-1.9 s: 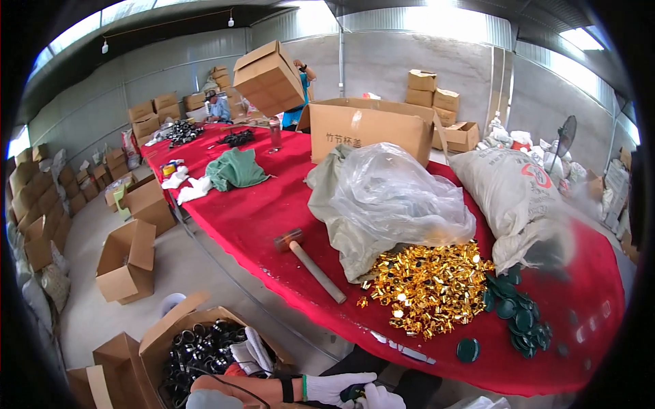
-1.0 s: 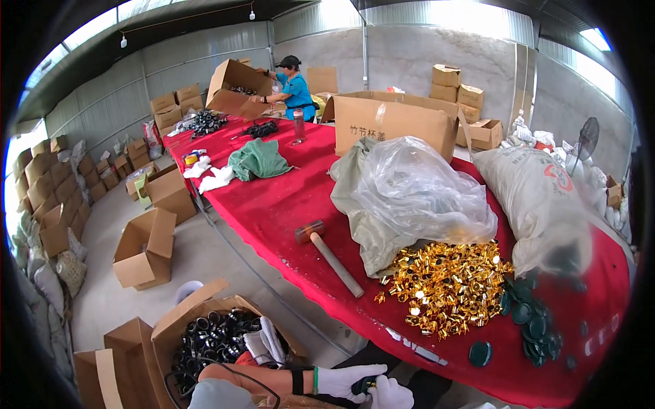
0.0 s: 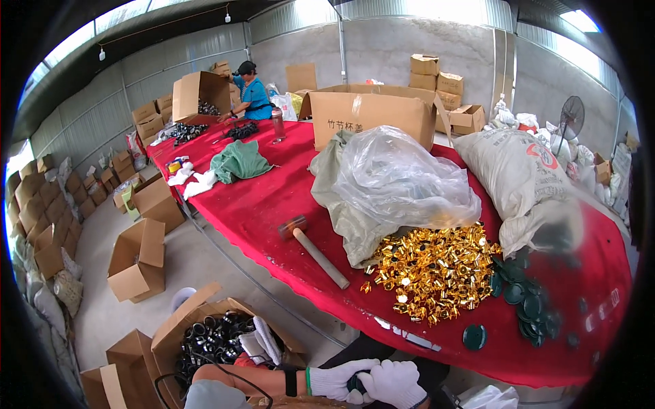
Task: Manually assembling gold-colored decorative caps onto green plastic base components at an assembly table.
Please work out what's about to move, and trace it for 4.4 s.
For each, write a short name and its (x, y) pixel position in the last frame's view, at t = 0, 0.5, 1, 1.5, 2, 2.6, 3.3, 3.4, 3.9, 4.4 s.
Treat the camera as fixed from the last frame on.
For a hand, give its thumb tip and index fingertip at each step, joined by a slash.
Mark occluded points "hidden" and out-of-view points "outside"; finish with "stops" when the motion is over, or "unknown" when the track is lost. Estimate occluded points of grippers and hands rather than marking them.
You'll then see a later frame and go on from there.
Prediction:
dark green plastic disc: (356, 382) (373, 373) (357, 382) (381, 374) (352, 376) (367, 371) (349, 383) (349, 385) (364, 383) (346, 385)
left hand: (382, 364)/(388, 379) (384, 376)/(385, 357) (378, 361)/(377, 380) (389, 378)/(390, 362) (370, 354)/(375, 374) (373, 373)/(377, 366) (371, 364)/(369, 382) (372, 366)/(368, 384) (373, 387)/(372, 370) (368, 366)/(367, 382)
right hand: (365, 377)/(376, 378) (376, 362)/(365, 363) (364, 381)/(375, 383) (371, 369)/(366, 364) (365, 382)/(372, 366) (370, 380)/(366, 379) (359, 390)/(365, 373) (356, 392)/(363, 377) (361, 383)/(352, 387) (354, 389)/(360, 377)

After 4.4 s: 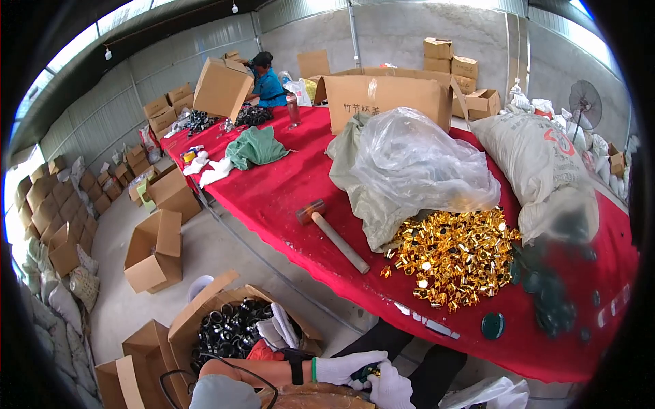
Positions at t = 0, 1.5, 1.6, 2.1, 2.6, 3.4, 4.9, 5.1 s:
dark green plastic disc: (362, 373) (379, 359) (371, 369) (364, 376) hidden hidden (361, 370) (360, 377)
gold decorative cap: (374, 372) hidden (382, 364) (379, 368) (387, 366) hidden (372, 370) (373, 373)
left hand: (385, 354)/(383, 370) (391, 364)/(393, 348) (389, 350)/(392, 348) (387, 355)/(390, 358) (390, 356)/(393, 351) (397, 366)/(402, 348) (381, 355)/(384, 367) (385, 359)/(386, 366)
right hand: (370, 378)/(377, 365) (384, 367)/(381, 362) (381, 370)/(386, 358) (376, 373)/(377, 366) (379, 374)/(379, 365) (373, 352)/(377, 352) (371, 377)/(373, 368) (372, 375)/(374, 369)

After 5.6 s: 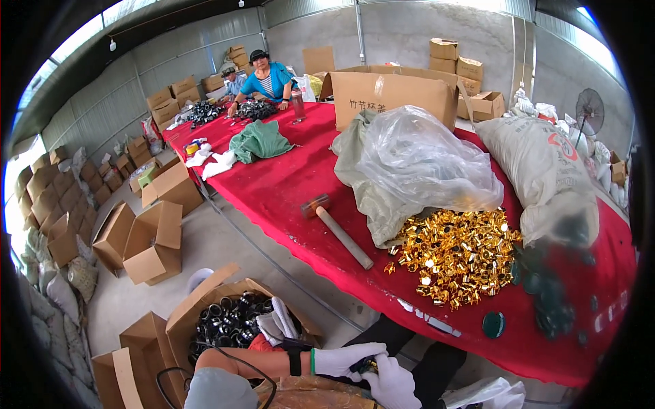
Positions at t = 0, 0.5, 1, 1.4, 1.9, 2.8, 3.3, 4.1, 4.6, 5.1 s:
dark green plastic disc: (361, 365) (378, 370) (365, 374) (376, 366) (360, 372) (375, 366) hidden hidden hidden hidden
left hand: (384, 347)/(385, 361) (384, 376)/(388, 360) (387, 355)/(388, 364) (385, 372)/(385, 361) (380, 357)/(382, 361) (383, 375)/(389, 359) (391, 352)/(394, 352) (394, 347)/(396, 349) (400, 348)/(403, 353) (391, 352)/(390, 360)
right hand: (370, 372)/(376, 362) (377, 368)/(373, 376) (370, 375)/(378, 362) (375, 375)/(369, 379) (365, 375)/(374, 368) (379, 367)/(369, 375) (383, 362)/(387, 356) (383, 364)/(386, 350) (388, 362)/(390, 350) (385, 358)/(390, 349)

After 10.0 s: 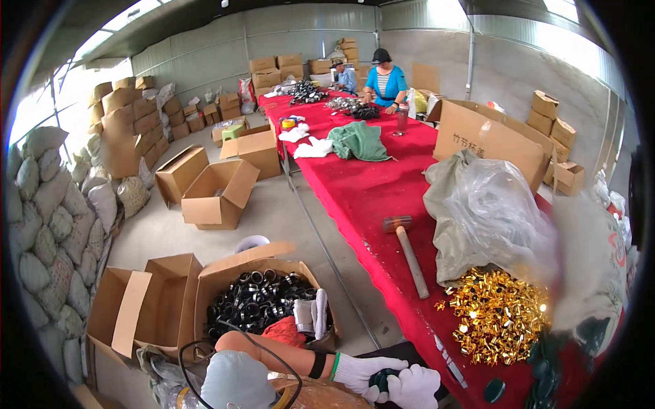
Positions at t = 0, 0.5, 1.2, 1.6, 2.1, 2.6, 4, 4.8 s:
dark green plastic disc: (382, 379) (387, 367) (395, 349) (395, 351) (386, 371) (382, 354) (388, 363) (382, 389)
gold decorative cap: hidden hidden hidden hidden (393, 366) (394, 357) (386, 377) (401, 405)
left hand: (408, 363)/(397, 383) (400, 364)/(411, 346) (403, 352)/(409, 341) (401, 361)/(405, 355) (403, 354)/(409, 359) (398, 333)/(403, 346) (389, 368)/(401, 365) (403, 379)/(403, 386)
right hand: (391, 377)/(403, 383) (374, 376)/(380, 360) (397, 354)/(393, 365) (401, 357)/(397, 362) (396, 364)/(399, 366) (386, 363)/(402, 352) (379, 376)/(389, 370) (380, 388)/(388, 388)

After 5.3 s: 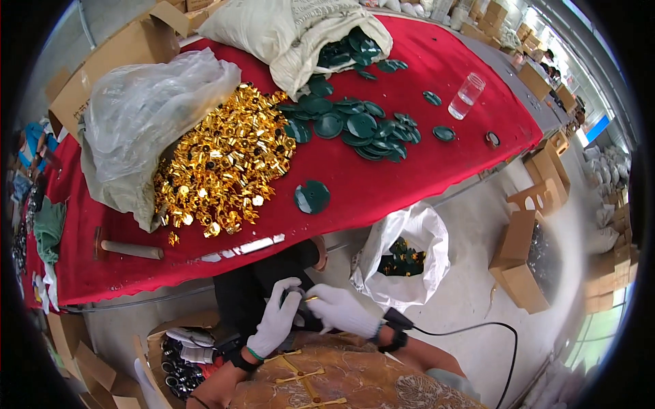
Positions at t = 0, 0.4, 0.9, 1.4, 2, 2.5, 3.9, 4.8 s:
dark green plastic disc: (294, 298) (269, 302) (270, 292) (250, 301) (246, 308) (244, 311) (275, 306) (267, 307)
dark green plastic disc: (312, 196) (312, 196) (278, 245) (245, 293) (242, 299) (244, 303) hidden hidden
gold decorative cap: hidden hidden hidden hidden (255, 227) (255, 298) hidden hidden
left hand: (294, 295)/(295, 284) (255, 280)/(275, 280) (249, 268)/(274, 264) (228, 283)/(247, 273) (223, 288)/(242, 276) (225, 290)/(245, 275) (282, 302)/(274, 285) (272, 302)/(264, 288)
right hand: (312, 300)/(310, 302) (339, 245)/(343, 203) (284, 269)/(270, 255) (254, 295)/(240, 276) (258, 237)/(255, 222) (262, 303)/(248, 290) (283, 294)/(284, 306) (272, 310)/(273, 312)

